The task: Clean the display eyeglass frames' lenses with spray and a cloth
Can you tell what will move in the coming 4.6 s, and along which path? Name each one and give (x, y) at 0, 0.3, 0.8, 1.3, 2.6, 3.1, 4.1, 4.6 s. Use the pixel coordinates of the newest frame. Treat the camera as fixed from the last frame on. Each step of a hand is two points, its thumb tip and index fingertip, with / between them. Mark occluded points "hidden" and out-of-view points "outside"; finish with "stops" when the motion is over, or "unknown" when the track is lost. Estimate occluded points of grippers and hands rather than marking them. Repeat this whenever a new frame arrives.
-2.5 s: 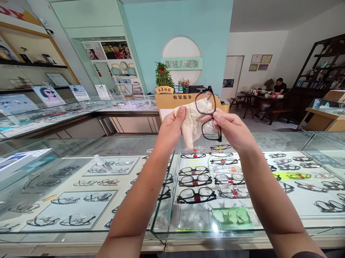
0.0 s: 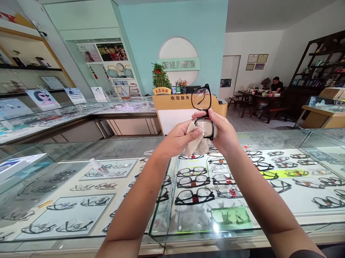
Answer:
beige cleaning cloth: (198, 138) (200, 133) (197, 133) (200, 136) (175, 127) (180, 129) (168, 118) (165, 116)
black eyeglasses: (204, 113) (204, 111) (202, 111) (205, 113) (213, 114) (212, 132) (198, 106) (197, 105)
left hand: (204, 132)/(205, 130) (212, 134)/(208, 123) (202, 117)/(199, 127) (205, 125)/(204, 129) (185, 113)/(187, 108) (205, 143)/(198, 110) (190, 116)/(176, 99) (187, 114)/(174, 102)
right hand: (208, 108)/(194, 116) (208, 107)/(194, 115) (203, 110)/(187, 116) (210, 107)/(199, 111) (219, 104)/(207, 122) (212, 124)/(209, 145) (212, 113)/(219, 98) (212, 114)/(217, 99)

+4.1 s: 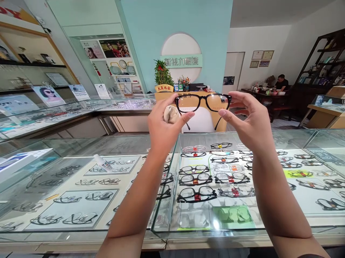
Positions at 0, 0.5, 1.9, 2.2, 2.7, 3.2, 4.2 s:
beige cleaning cloth: (171, 115) (169, 113) (175, 117) (176, 118) (177, 118) (176, 116) (181, 121)
left hand: (194, 113)/(180, 95) (191, 111)/(178, 98) (201, 115)/(180, 101) (202, 118)/(182, 99) (201, 116)/(183, 93) (195, 115)/(180, 94) (203, 117)/(181, 97)
right hand: (218, 111)/(225, 95) (217, 112)/(222, 95) (215, 115)/(220, 98) (214, 116)/(219, 100) (213, 117)/(227, 99) (214, 115)/(226, 92) (212, 118)/(216, 104)

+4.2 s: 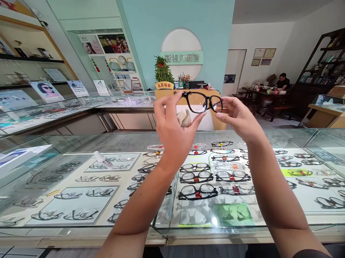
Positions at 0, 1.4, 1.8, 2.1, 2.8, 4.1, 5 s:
beige cleaning cloth: (184, 118) (177, 115) (178, 116) (174, 113) (180, 114) (188, 119) (185, 120)
black eyeglasses: (205, 102) (200, 101) (203, 102) (200, 103) (204, 106) (213, 115) (200, 117)
left hand: (206, 114)/(185, 93) (198, 113)/(174, 92) (200, 114)/(175, 92) (196, 113)/(174, 91) (200, 115)/(182, 93) (210, 123)/(195, 100) (201, 120)/(197, 122)
right hand: (215, 115)/(219, 101) (226, 102)/(227, 92) (229, 97)/(225, 100) (227, 100)/(226, 100) (232, 104)/(224, 98) (216, 114)/(214, 118) (206, 120)/(206, 127)

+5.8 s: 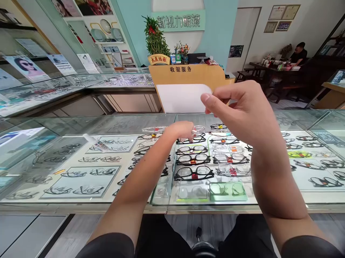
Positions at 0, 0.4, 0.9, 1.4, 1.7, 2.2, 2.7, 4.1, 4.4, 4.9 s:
beige cleaning cloth: hidden hidden hidden hidden hidden hidden hidden (165, 96) (162, 98) (173, 101)
dark eyeglasses with red tag: (188, 134) (188, 134) (188, 134) (188, 134) (188, 134) (188, 134) (190, 132) hidden (177, 57) hidden
left hand: (193, 143)/(191, 136) (192, 145)/(191, 137) (192, 138)/(193, 132) (192, 143)/(192, 136) (191, 145)/(193, 136) (190, 134)/(192, 129) (191, 132)/(190, 130) (185, 85)/(179, 85) (182, 91)/(177, 93) (194, 86)/(188, 89)
right hand: (200, 98)/(209, 117) (195, 99)/(206, 117) (196, 100)/(209, 119) (193, 101)/(209, 120) (193, 101)/(209, 119) (194, 100)/(207, 119) (198, 100)/(206, 119) (219, 87)/(218, 92) (234, 78)/(230, 83) (220, 75)/(214, 84)

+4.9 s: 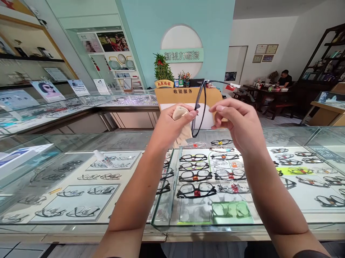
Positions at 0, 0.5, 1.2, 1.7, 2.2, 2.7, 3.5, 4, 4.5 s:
dark eyeglasses with red tag: (202, 107) (206, 114) (206, 114) (205, 111) (190, 100) (201, 108) (201, 108) (200, 107) (203, 111)
left hand: (199, 112)/(194, 114) (204, 117)/(200, 117) (205, 116)/(201, 119) (202, 114)/(197, 116) (185, 102)/(179, 105) (198, 111)/(193, 114) (201, 113)/(195, 114) (200, 112)/(193, 114) (201, 115)/(198, 115)
right hand: (218, 107)/(214, 113) (214, 125)/(213, 110) (210, 117)/(213, 113) (211, 115)/(215, 103) (224, 112)/(225, 115) (204, 121)/(211, 131) (199, 124)/(206, 130) (193, 124)/(196, 115) (197, 123)/(198, 119)

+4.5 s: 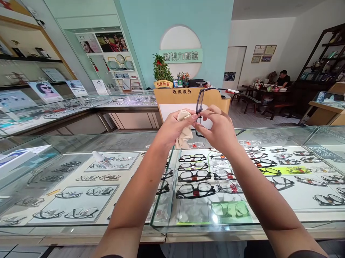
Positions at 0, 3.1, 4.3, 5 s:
beige cleaning cloth: (184, 128) (176, 151) (179, 143) (180, 144)
dark eyeglasses with red tag: (201, 112) (184, 140) (187, 131) (187, 130)
left hand: (199, 115)/(197, 116) (195, 122)/(197, 123) (196, 128)/(198, 131) (194, 136)/(189, 133)
right hand: (195, 124)/(196, 119) (183, 154)/(187, 154) (188, 145)/(188, 141) (188, 144)/(189, 142)

